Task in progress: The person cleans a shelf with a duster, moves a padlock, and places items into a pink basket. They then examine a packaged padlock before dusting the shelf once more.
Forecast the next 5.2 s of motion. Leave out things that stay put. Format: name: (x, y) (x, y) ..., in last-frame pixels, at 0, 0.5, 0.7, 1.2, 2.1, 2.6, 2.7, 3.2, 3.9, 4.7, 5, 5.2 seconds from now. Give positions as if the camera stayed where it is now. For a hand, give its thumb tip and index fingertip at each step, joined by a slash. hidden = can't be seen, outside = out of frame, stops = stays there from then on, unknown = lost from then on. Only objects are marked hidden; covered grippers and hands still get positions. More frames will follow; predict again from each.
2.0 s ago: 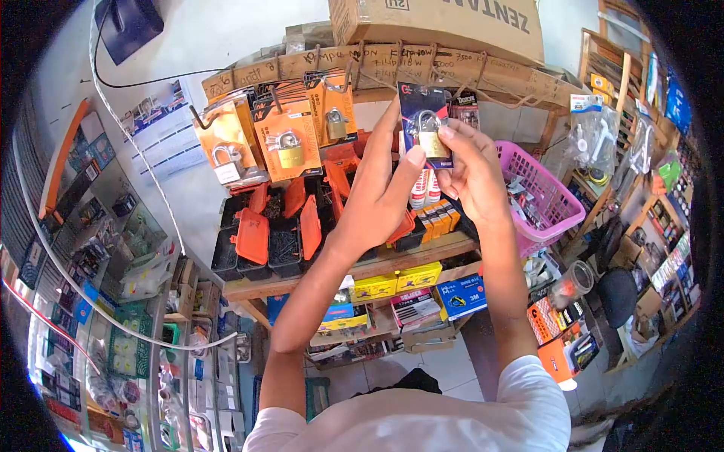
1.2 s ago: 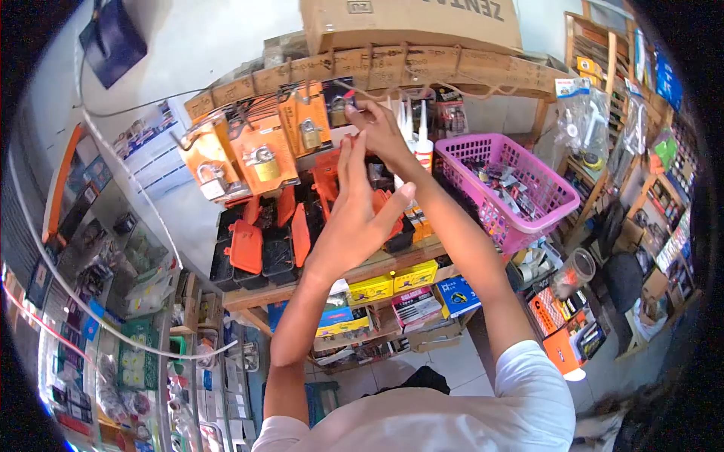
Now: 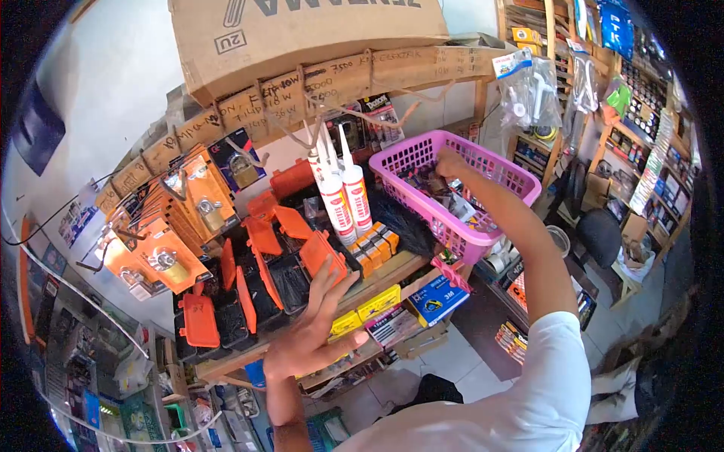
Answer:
brass padlock in dark blue pack: hidden (418, 257) (399, 310) (341, 326) hidden hidden hidden (254, 360) hidden hidden hidden hidden
black feather duster with pink handle: (405, 223) (405, 223) (405, 223) (404, 231) (318, 339) (303, 348) (293, 363) (299, 348) (288, 359) (290, 368) (293, 357) (291, 356)
left hand: (366, 334)/(352, 273) (409, 305)/(402, 269) (414, 310)/(420, 296) (343, 318)/(358, 308) (236, 337)/(270, 305) (226, 341)/(241, 315) (237, 342)/(257, 324) (219, 349)/(236, 322) (236, 350)/(265, 318) (207, 347)/(234, 313) (216, 353)/(241, 322) (210, 353)/(230, 321)
right hand: (431, 173)/(435, 164) (430, 253)/(432, 238) (415, 302)/(423, 289) (432, 263)/(438, 266) (400, 402)/(394, 390) (390, 408)/(381, 395) (387, 407)/(378, 395) (386, 399)/(376, 387) (383, 400)/(376, 403) (387, 406)/(378, 401) (387, 401)/(378, 394) (386, 399)/(379, 395)

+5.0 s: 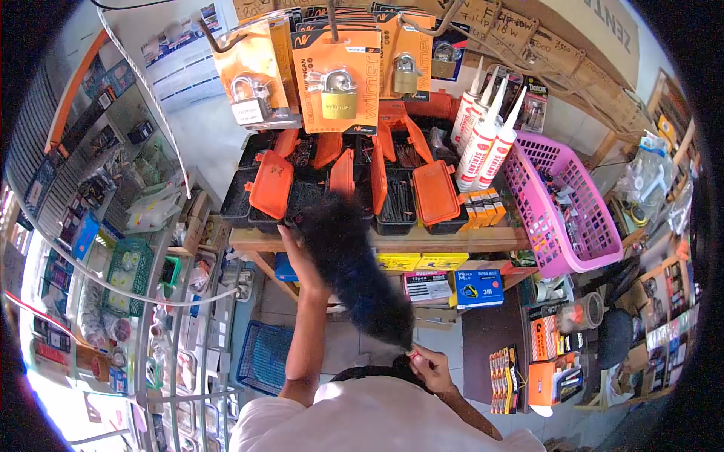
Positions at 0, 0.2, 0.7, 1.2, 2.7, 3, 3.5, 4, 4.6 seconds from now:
brass padlock in dark blue pack: hidden hidden hidden (351, 270) hidden (341, 240) (330, 245) (319, 250) (325, 229)
black feather duster with pink handle: (354, 269) (353, 267) (358, 265) (377, 249) (347, 286) (347, 287) (356, 282) (375, 273) (359, 293)
left hand: (294, 227)/(345, 206) (277, 223)/(319, 200) (292, 224)/(325, 202) (328, 234)/(350, 220) (305, 245)/(328, 227) (288, 241)/(334, 217) (281, 239)/(332, 213) (275, 242)/(321, 217) (280, 241)/(331, 221)
right hand: (413, 359)/(407, 347) (416, 356)/(409, 349) (412, 363)/(403, 352) (421, 345)/(409, 344) (424, 365)/(420, 351) (423, 366)/(420, 348) (423, 365)/(424, 345) (428, 362)/(432, 340) (436, 370)/(437, 348)

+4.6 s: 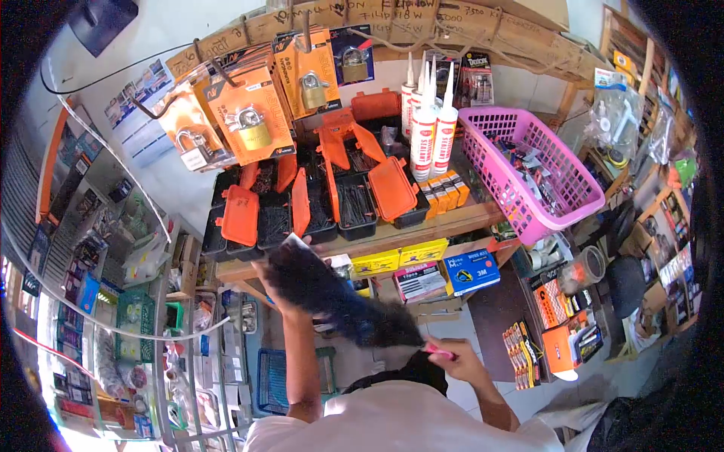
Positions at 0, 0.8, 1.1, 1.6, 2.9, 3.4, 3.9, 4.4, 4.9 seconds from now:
brass padlock in dark blue pack: (294, 246) (312, 261) (321, 262) (444, 134) (359, 60) stops
brass padlock in dark blue pack: hidden hidden hidden hidden hidden hidden hidden (498, 232) (421, 237)
black feather duster with pink handle: (337, 299) (478, 189) stops
left hand: (252, 265)/(294, 238) (280, 254)/(300, 232) (295, 250)/(310, 227) (423, 216)/(378, 113) (438, 220)/(417, 155) (507, 277)/(516, 237) (498, 249)/(502, 215) (490, 224)/(503, 228) (390, 219)/(438, 227)
right hand: (430, 359)/(426, 337) (494, 239)/(499, 223) (478, 240)/(496, 208) (462, 155)/(444, 145) (421, 132)/(428, 127) (518, 146)/(525, 153) (523, 130)/(523, 124) (514, 222)/(514, 210) (492, 255)/(503, 234)

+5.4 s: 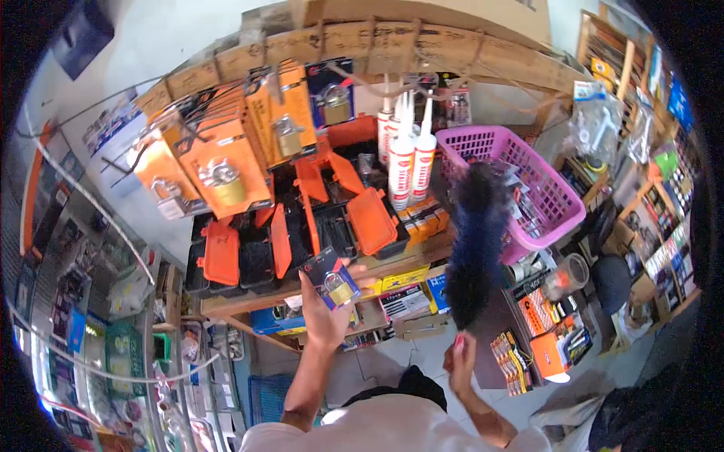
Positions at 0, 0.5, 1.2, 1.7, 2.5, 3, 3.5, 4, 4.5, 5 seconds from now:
brass padlock in dark blue pack: (331, 280) (298, 280) (281, 298) (269, 311) (254, 324) (260, 320) (259, 314) (258, 309) (260, 315) (262, 322)
black feather duster with pink handle: (477, 243) (314, 329) (294, 338) (291, 350) (300, 324) (319, 298) (288, 342) (281, 348) (288, 335) (471, 216)
left hand: (299, 273)/(344, 259) (280, 283)/(304, 264) (226, 319)/(245, 296) (238, 321)/(253, 297) (230, 321)/(247, 297) (230, 326)/(244, 311) (214, 335)/(234, 302) (223, 324)/(252, 292) (223, 326)/(250, 294) (231, 321)/(251, 297)
right hand: (459, 344)/(456, 337) (399, 393)/(397, 375) (382, 393)/(376, 376) (386, 391)/(380, 374) (385, 387)/(378, 370) (397, 377)/(392, 362) (383, 388)/(376, 370) (379, 385)/(373, 369) (382, 383)/(375, 370) (448, 332)/(448, 317)

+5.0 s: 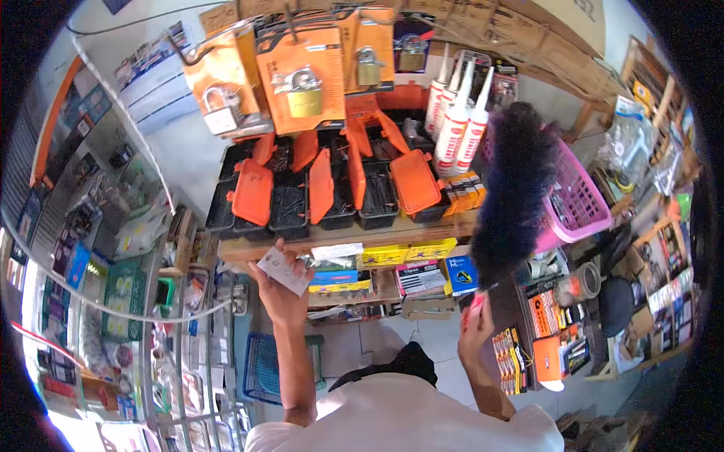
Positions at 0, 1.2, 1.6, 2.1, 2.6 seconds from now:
brass padlock in dark blue pack: (284, 270) (442, 214) (488, 86) (431, 67) (407, 47)
black feather duster with pink handle: (512, 194) (530, 223) (530, 223) hidden hidden
left hand: (254, 263)/(280, 240) (448, 184)/(431, 208) (509, 88)/(489, 55) (514, 193)/(454, 82) (488, 325)/(515, 234)
right hand: (472, 308)/(474, 293) (452, 253)/(442, 232) (522, 119)/(498, 130) (453, 82)/(443, 101) (448, 139)/(454, 147)

